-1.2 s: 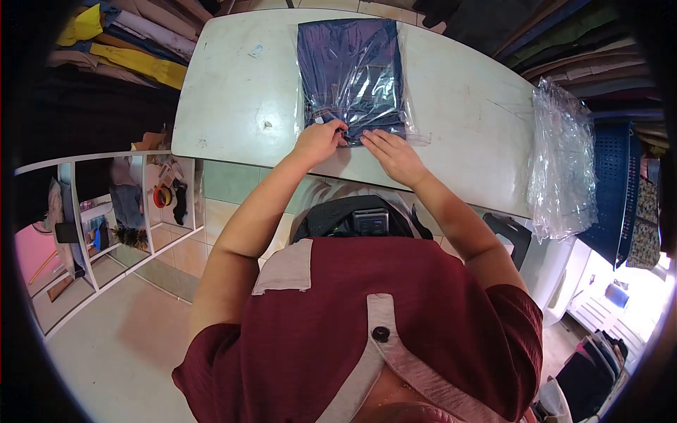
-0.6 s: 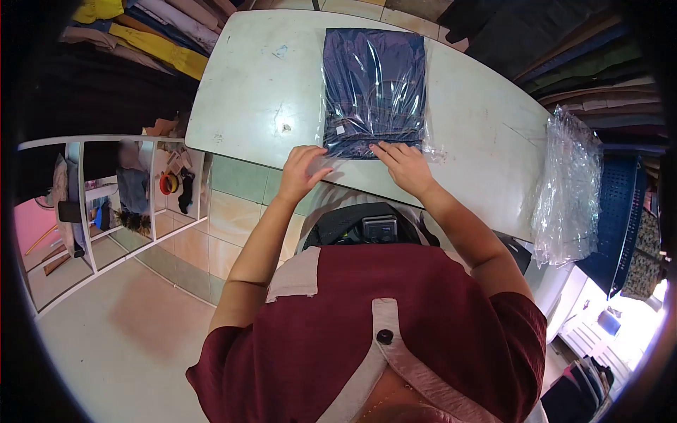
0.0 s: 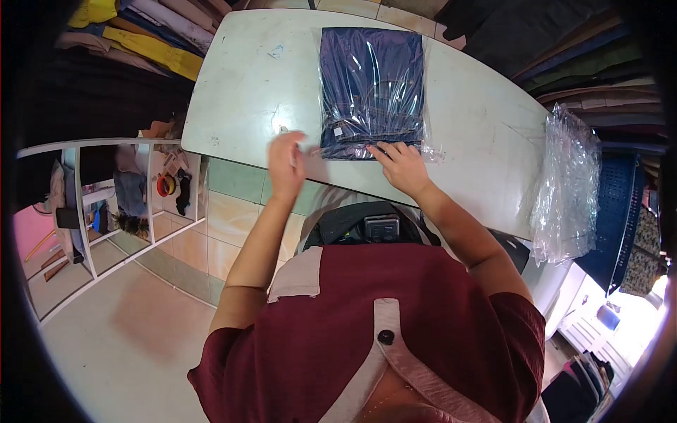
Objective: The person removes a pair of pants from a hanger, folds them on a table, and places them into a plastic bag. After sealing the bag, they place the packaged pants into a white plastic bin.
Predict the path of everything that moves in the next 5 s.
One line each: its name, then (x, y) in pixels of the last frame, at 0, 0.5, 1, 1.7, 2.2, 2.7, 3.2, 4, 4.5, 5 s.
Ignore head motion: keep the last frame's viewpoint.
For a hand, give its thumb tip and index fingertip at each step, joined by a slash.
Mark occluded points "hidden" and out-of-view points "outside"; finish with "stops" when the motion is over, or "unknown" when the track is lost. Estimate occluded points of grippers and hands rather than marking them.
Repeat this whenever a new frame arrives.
folded navy pants in clear plastic bag: (371, 92) (370, 92) (373, 91) (374, 85) (398, 56) (383, 117) (383, 116) (389, 125) (402, 180) (482, 285)
left hand: (297, 148)/(301, 136) (360, 165)/(361, 133) (372, 168)/(375, 133) (370, 158)/(374, 128) (374, 59)/(376, 63) (315, 102)/(331, 109) (318, 104)/(325, 110) (341, 114)/(321, 112) (349, 156)/(343, 152) (476, 262)/(472, 250)
right hand: (387, 165)/(372, 147) (393, 164)/(382, 151) (391, 162)/(383, 151) (400, 149)/(384, 141) (539, 63)/(549, 51) (431, 114)/(456, 100) (434, 113)/(456, 99) (441, 139)/(460, 136) (442, 204)/(456, 197) (484, 308)/(492, 305)

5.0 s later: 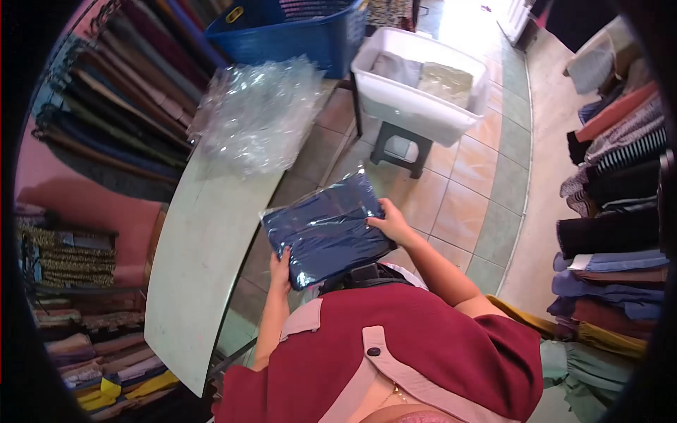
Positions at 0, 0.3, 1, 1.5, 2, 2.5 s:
folded navy pants in clear plastic bag: (328, 229) (402, 187) (453, 69) (405, 63) (392, 78) (392, 75)
left hand: (287, 247)/(286, 244) (358, 185)/(353, 183) (408, 63)/(417, 71) (381, 75)/(385, 80) (378, 95)/(376, 106) (382, 91)/(374, 101)
right hand: (366, 221)/(375, 202) (443, 191)/(448, 180) (487, 67)/(488, 63) (419, 46)/(415, 41) (401, 62)/(393, 50) (400, 65)/(390, 55)

